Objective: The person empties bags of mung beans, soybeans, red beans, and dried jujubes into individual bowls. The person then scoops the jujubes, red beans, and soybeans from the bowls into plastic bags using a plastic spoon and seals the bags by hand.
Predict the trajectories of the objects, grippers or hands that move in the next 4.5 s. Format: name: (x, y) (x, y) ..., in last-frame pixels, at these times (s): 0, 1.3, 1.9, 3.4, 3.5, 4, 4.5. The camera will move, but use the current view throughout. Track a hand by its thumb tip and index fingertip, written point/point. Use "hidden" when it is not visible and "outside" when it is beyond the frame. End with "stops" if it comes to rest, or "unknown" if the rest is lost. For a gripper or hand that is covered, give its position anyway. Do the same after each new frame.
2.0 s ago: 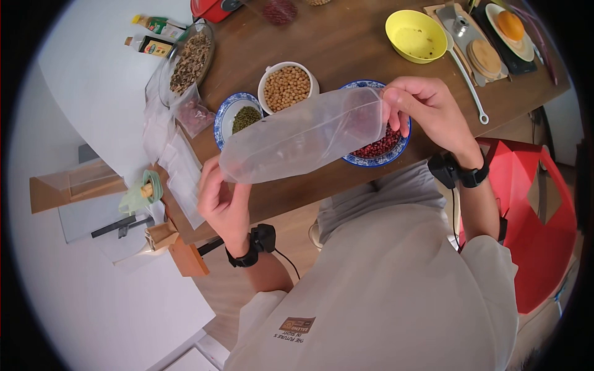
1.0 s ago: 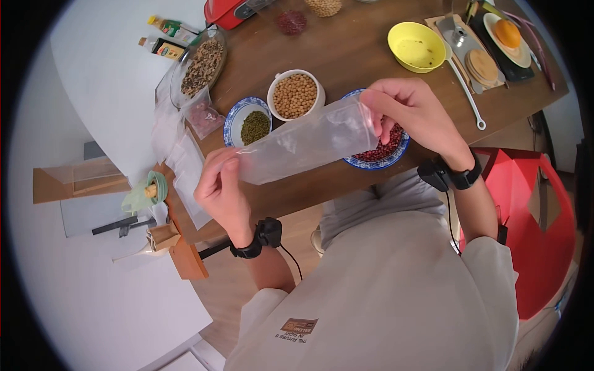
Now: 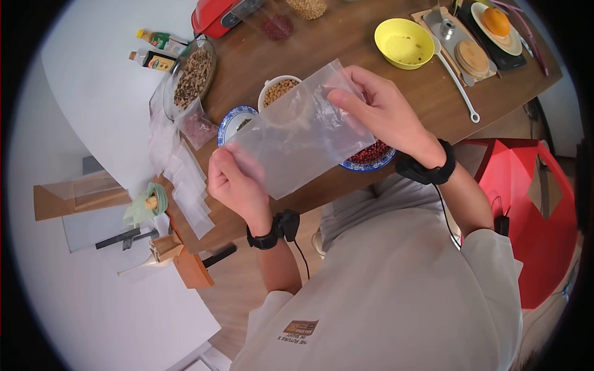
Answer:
empty clear zip bag: (299, 132) (275, 135) (278, 136) (279, 139) (281, 138) (285, 136) (285, 142)
left hand: (213, 152)/(235, 150) (224, 163)/(236, 159) (225, 164)/(236, 160) (219, 163)/(229, 158) (220, 162)/(229, 157) (219, 165)/(234, 163) (234, 159)/(249, 157)
right hand: (328, 99)/(332, 95) (347, 128)/(338, 121) (354, 136)/(340, 119) (359, 148)/(353, 141) (361, 146)/(356, 139) (349, 147)/(340, 105) (342, 113)/(347, 112)

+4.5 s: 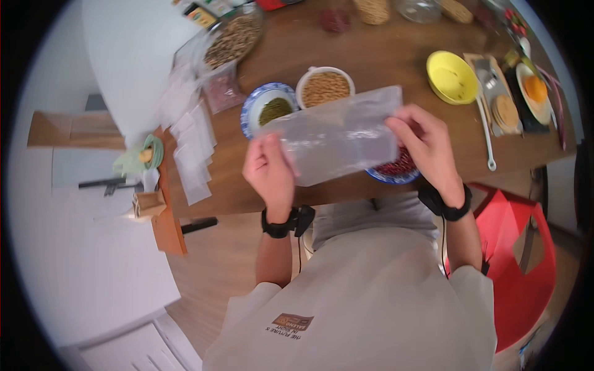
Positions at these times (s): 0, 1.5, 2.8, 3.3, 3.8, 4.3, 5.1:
empty clear zip bag: (334, 135) (192, 170) stops
blue-patterned bowl of red beans: (394, 158) (394, 158) (395, 97) (391, 85) stops
yellow bowl: (452, 78) (452, 78) (452, 78) (452, 78) (452, 78) (452, 80) (378, 160)
left hand: (268, 135)/(282, 138) (205, 167)/(184, 159) (260, 166)/(259, 157) (261, 168)/(261, 161) (262, 171)/(260, 165) (259, 173)/(255, 166) (265, 171)/(263, 164)
right hand: (390, 126)/(393, 127) (463, 126)/(454, 125) (428, 104)/(416, 116) (423, 91)/(411, 104) (438, 102)/(424, 121) (465, 95)/(457, 116) (403, 165)/(410, 190)

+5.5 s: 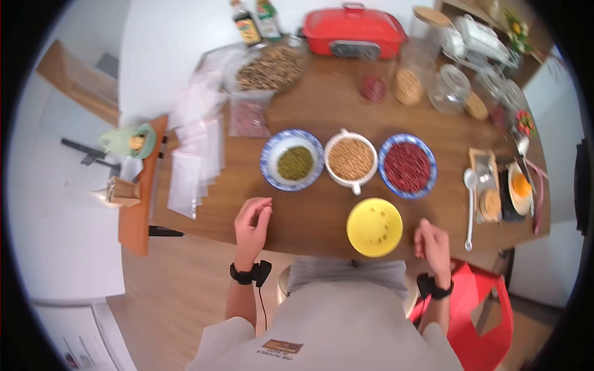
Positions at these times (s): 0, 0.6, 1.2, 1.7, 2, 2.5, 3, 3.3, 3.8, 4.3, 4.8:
clear zip bag for dried jujubes: (250, 114) (247, 116) (220, 140) (247, 237) (318, 238) (326, 248) (327, 248) (322, 246) (321, 245) (313, 253) (314, 250)
left hand: (268, 208)/(269, 202) (231, 96)/(234, 107) (206, 127)/(207, 125) (233, 238)/(226, 229) (318, 257)/(311, 252) (316, 254)/(320, 260) (323, 263)/(320, 267) (316, 269)/(315, 267) (321, 272)/(312, 274) (281, 249)/(272, 261) (290, 251)/(279, 263)
right hand: (424, 219)/(418, 243) (439, 221)/(427, 237) (439, 220)/(428, 239) (404, 255)/(395, 261) (334, 255)/(332, 254) (329, 272)/(336, 267) (329, 276)/(336, 271) (329, 276)/(336, 274) (327, 273)/(338, 275) (348, 273)/(358, 279) (311, 300)/(313, 285)

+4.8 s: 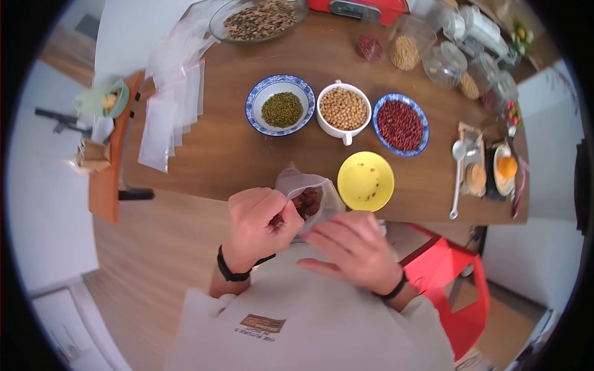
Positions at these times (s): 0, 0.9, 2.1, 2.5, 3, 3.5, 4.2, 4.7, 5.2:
clear zip bag for dried jujubes: (307, 201) (301, 220) (323, 219) (322, 207) (325, 190) (326, 181) (339, 176) (346, 171) (348, 169)
left hand: (285, 199)/(273, 213) (281, 222)/(268, 220) (315, 248)/(319, 208) (309, 239)/(310, 190) (298, 220)/(298, 176) (292, 209)/(292, 181) (304, 187)/(291, 180) (299, 164)/(293, 166) (294, 150)/(300, 146)
right hand: (307, 256)/(313, 239) (314, 246)/(316, 245) (358, 225)/(359, 199) (366, 231)/(365, 186) (383, 205)/(382, 175) (390, 185)/(382, 177) (395, 183)/(388, 182) (401, 181)/(393, 179) (398, 178)/(390, 181)

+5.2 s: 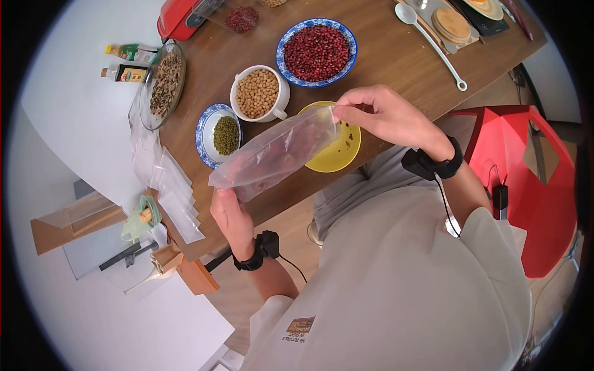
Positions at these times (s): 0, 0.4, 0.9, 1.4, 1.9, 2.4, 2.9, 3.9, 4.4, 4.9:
clear zip bag for dried jujubes: (277, 153) (275, 156) (271, 157) (273, 149) (272, 145) (276, 149) (274, 123) (262, 117) (260, 111) (258, 101)
left hand: (216, 184)/(232, 169) (214, 181)/(235, 194) (203, 191)/(225, 176) (205, 177)/(221, 162) (201, 173)/(189, 149) (264, 182)/(239, 164) (289, 156)/(277, 140) (282, 150)/(267, 131) (276, 141)/(272, 124) (270, 141)/(267, 126)
right hand: (337, 113)/(338, 120) (339, 117)/(339, 128) (340, 116)/(339, 128) (344, 113)/(343, 123) (343, 110)/(340, 121) (346, 109)/(342, 121) (357, 112)/(348, 124) (348, 114)/(337, 123) (346, 121)/(337, 129) (351, 113)/(343, 122)

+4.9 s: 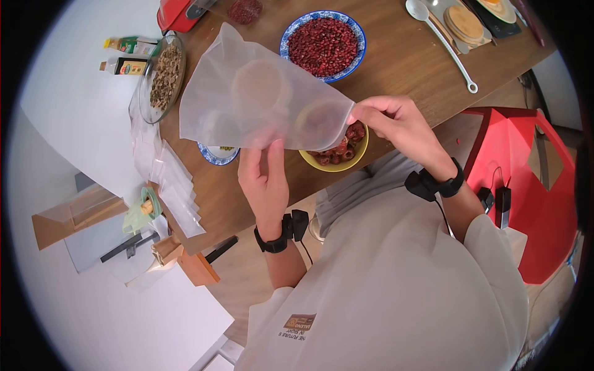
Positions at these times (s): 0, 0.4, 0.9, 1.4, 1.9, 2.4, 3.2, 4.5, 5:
yellow bowl: (334, 135) (334, 135) (329, 135) (401, 100) (393, 26) (383, 14) stops
clear zip bag for dried jujubes: (260, 98) (251, 106) (206, 191) (220, 189) (224, 185) (224, 185) (339, 186) (355, 236) (330, 185)
left hand: (272, 140)/(269, 124) (267, 146)/(268, 134) (229, 205)/(232, 195) (243, 201)/(244, 194) (246, 197)/(248, 192) (247, 199)/(249, 193) (344, 212)/(346, 205) (297, 236)/(310, 228) (268, 190)/(287, 187)
right hand: (358, 113)/(349, 122) (357, 118)/(347, 126) (359, 139)/(352, 113) (433, 109)/(419, 97) (420, 41)/(415, 44) (421, 31)/(412, 34) (372, 183)/(365, 154) (386, 206)/(384, 201) (366, 147)/(367, 144)

